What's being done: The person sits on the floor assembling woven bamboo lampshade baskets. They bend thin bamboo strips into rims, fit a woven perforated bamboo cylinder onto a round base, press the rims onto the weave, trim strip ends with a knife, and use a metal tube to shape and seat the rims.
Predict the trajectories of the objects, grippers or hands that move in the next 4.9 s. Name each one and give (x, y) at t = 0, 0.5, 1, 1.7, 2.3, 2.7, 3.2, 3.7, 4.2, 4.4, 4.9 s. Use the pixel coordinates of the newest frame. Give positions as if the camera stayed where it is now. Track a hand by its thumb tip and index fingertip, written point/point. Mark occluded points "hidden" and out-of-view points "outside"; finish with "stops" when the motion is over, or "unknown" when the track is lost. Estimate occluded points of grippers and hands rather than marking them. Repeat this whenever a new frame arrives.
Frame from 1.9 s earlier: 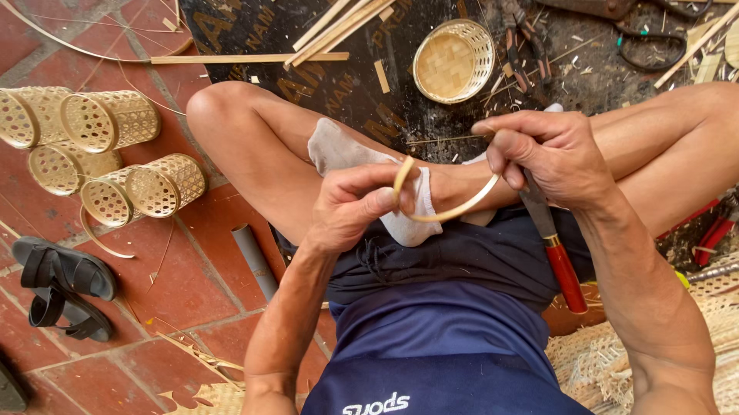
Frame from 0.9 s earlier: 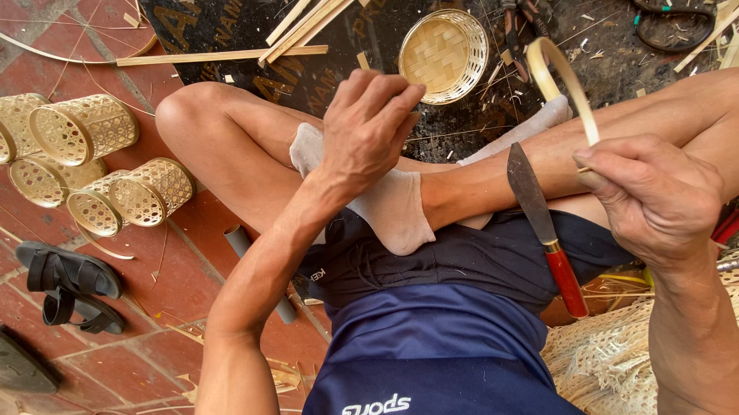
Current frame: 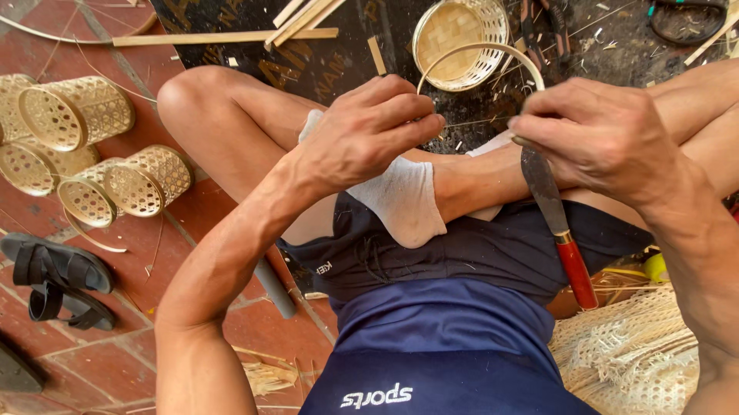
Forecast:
left hand: (413, 136)/(432, 117) (431, 106)/(447, 87) (437, 99)/(453, 77) (437, 90)/(451, 82) (417, 80)/(424, 83) (429, 82)/(439, 79) (447, 94)/(443, 80) (431, 91)/(448, 84) (431, 86)/(434, 67) (432, 88)/(432, 74) (432, 94)/(434, 82)
right hand: (531, 140)/(520, 123) (478, 103)/(473, 96) (474, 103)/(471, 93) (471, 101)/(467, 91) (468, 104)/(463, 96) (471, 103)/(470, 97) (470, 113)/(468, 100) (473, 105)/(469, 86) (458, 82)/(465, 89) (454, 81)/(464, 87) (462, 81)/(467, 94)

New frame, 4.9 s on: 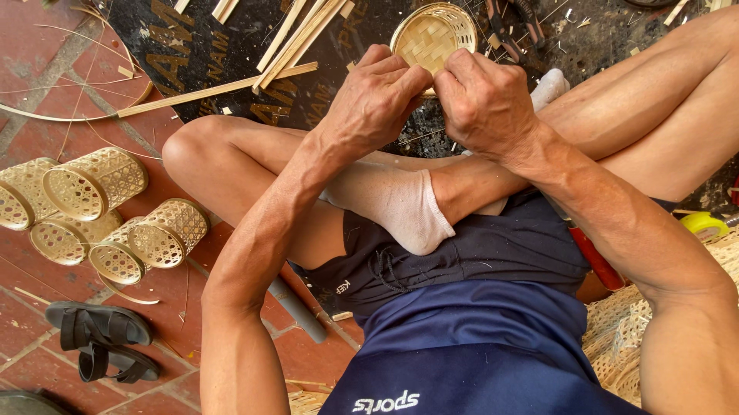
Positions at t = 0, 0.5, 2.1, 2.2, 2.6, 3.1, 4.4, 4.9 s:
woven bamboo basket: (435, 44) (440, 57) (443, 33) (443, 35) (438, 33) (437, 34) (453, 191) (448, 194)
left hand: (423, 98)/(422, 86) (429, 102)/(427, 96) (425, 88)/(441, 73) (422, 86)/(440, 71) (417, 83)/(437, 67) (412, 83)/(434, 66) (442, 262)/(447, 246) (439, 273)/(447, 251)
right hand: (450, 80)/(457, 91) (468, 95)/(470, 98) unknown

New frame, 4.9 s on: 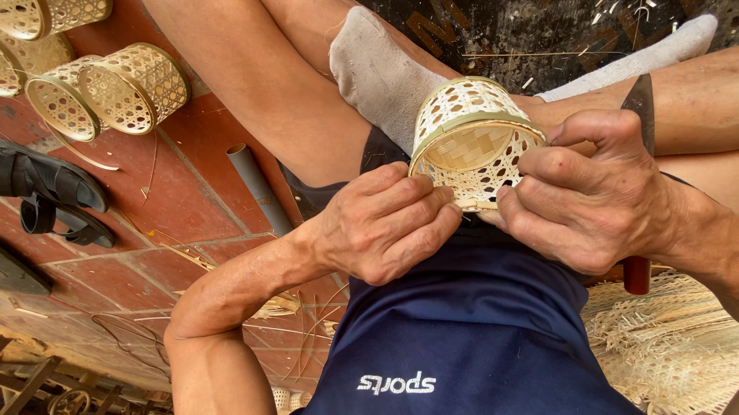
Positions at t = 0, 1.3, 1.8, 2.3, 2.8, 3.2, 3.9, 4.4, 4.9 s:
woven bamboo basket: (476, 143) (492, 145) (504, 140) (465, 143) (458, 137) (448, 127) (427, 105) (450, 131) (459, 138)
left hand: (436, 224)/(454, 204) (452, 202)/(447, 145) (453, 195)/(485, 96) (436, 217)/(465, 76) (441, 211)/(474, 74) (431, 204)/(428, 58) (428, 169)/(425, 156) (436, 202)/(440, 191) (451, 213)/(467, 194)
right hand: (490, 207)/(508, 196) (501, 218)/(488, 198) (509, 218)/(502, 199) (479, 215)/(463, 179) (455, 212)/(457, 186) (491, 193)/(484, 152) (466, 167)/(463, 147) (491, 193)/(508, 181) (517, 207)/(524, 191)

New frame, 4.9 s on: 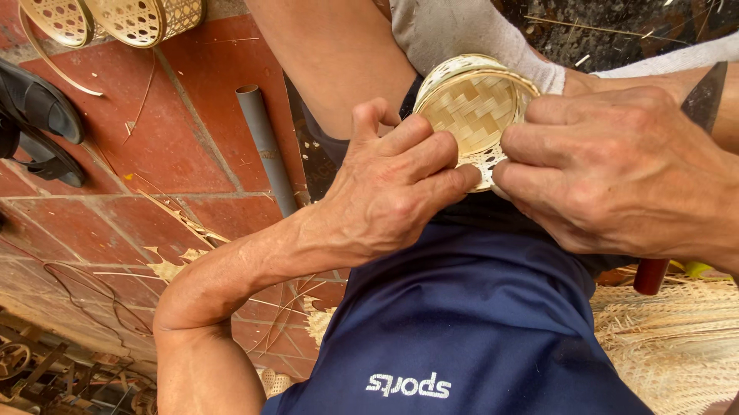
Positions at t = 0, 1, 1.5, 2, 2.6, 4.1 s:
woven bamboo basket: (476, 118) (484, 151) (480, 155) (456, 139) (453, 80) (518, 97)
left hand: (456, 194)/(476, 176) (458, 218)/(473, 201) (451, 224)/(462, 201) (441, 217)/(463, 192) (434, 158)/(452, 129) (490, 183)/(488, 18)
right hand: (521, 195)/(531, 180) (529, 220)/(548, 210) (518, 222)/(547, 219) (500, 223)/(526, 212) (515, 135)/(462, 97) (518, 154)/(537, 138)

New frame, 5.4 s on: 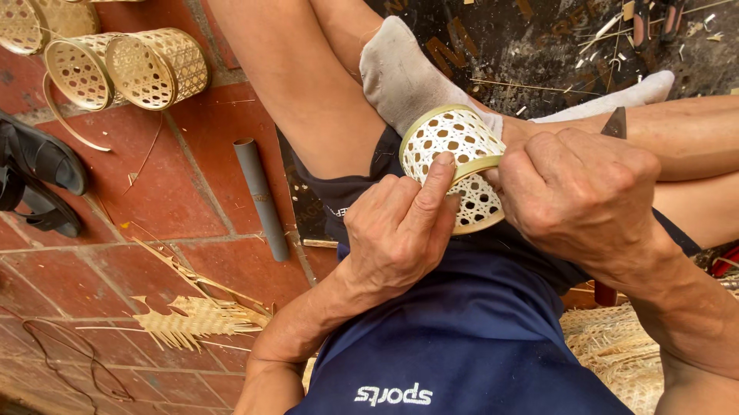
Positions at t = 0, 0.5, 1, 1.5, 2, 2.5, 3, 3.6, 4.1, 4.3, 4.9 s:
woven bamboo basket: (454, 165) (452, 164) (446, 177) (447, 182) (446, 180) (439, 172) (451, 167) (481, 55) (492, 64) (491, 58) (498, 54)
left hand: (450, 194)/(445, 152) (410, 172)/(403, 126) (442, 161)/(414, 158) (416, 175)/(419, 138) (419, 162)/(424, 130) (401, 168)/(410, 129) (417, 165)/(429, 131) (447, 0)/outside (468, 50)/(480, 5) (469, 44)/(486, 1) (461, 58)/(476, 4)
right hand: (493, 164)/(535, 177) (469, 173)/(497, 131) (469, 165)/(480, 143) (484, 171)/(484, 138) (478, 172)/(482, 147) (486, 165)/(491, 138) (493, 157)/(493, 120) (584, 35)/(570, 38) (517, 33)/(545, 52) (520, 25)/(542, 45) (524, 67)/(540, 54)

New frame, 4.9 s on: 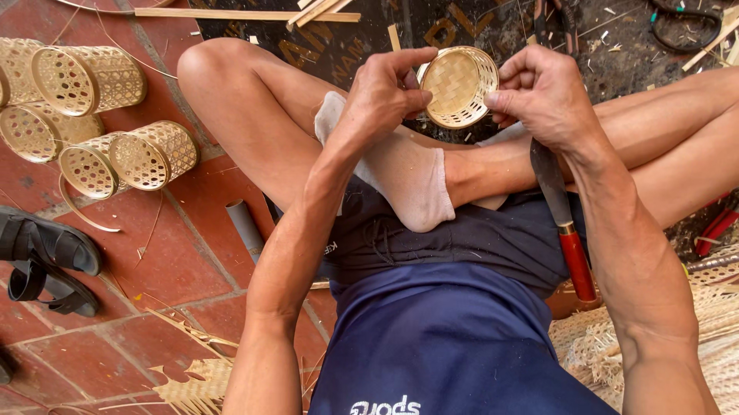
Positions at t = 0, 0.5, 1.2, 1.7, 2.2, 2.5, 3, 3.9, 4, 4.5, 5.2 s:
woven bamboo basket: (458, 88) (461, 61) (471, 66) (303, 8) (197, 206) (173, 206) (148, 218) hidden hidden hidden hidden
perforated woven bamboo sheet: hidden hidden hidden hidden hidden hidden hidden (618, 390) (601, 394) (591, 384) (646, 396)
left hand: (427, 96)/(430, 50) (416, 56)/(424, 38) (432, 80)/(431, 54) (285, 74)/(285, 66) (215, 195)/(202, 202) (184, 189)/(171, 175) (362, 79)/(366, 59) (241, 44)/(230, 31) (241, 38)/(230, 25) (245, 23)/(232, 9) (242, 23)/(229, 2)
right hand: (485, 93)/(497, 80) (501, 45)/(500, 20) (524, 51)/(498, 33) (586, 3)/outside (565, 1)/outside (569, 28)/(560, 23) outside (597, 340)/(604, 356) (574, 347)/(577, 355) (600, 386)/(596, 388) outside/(644, 413)

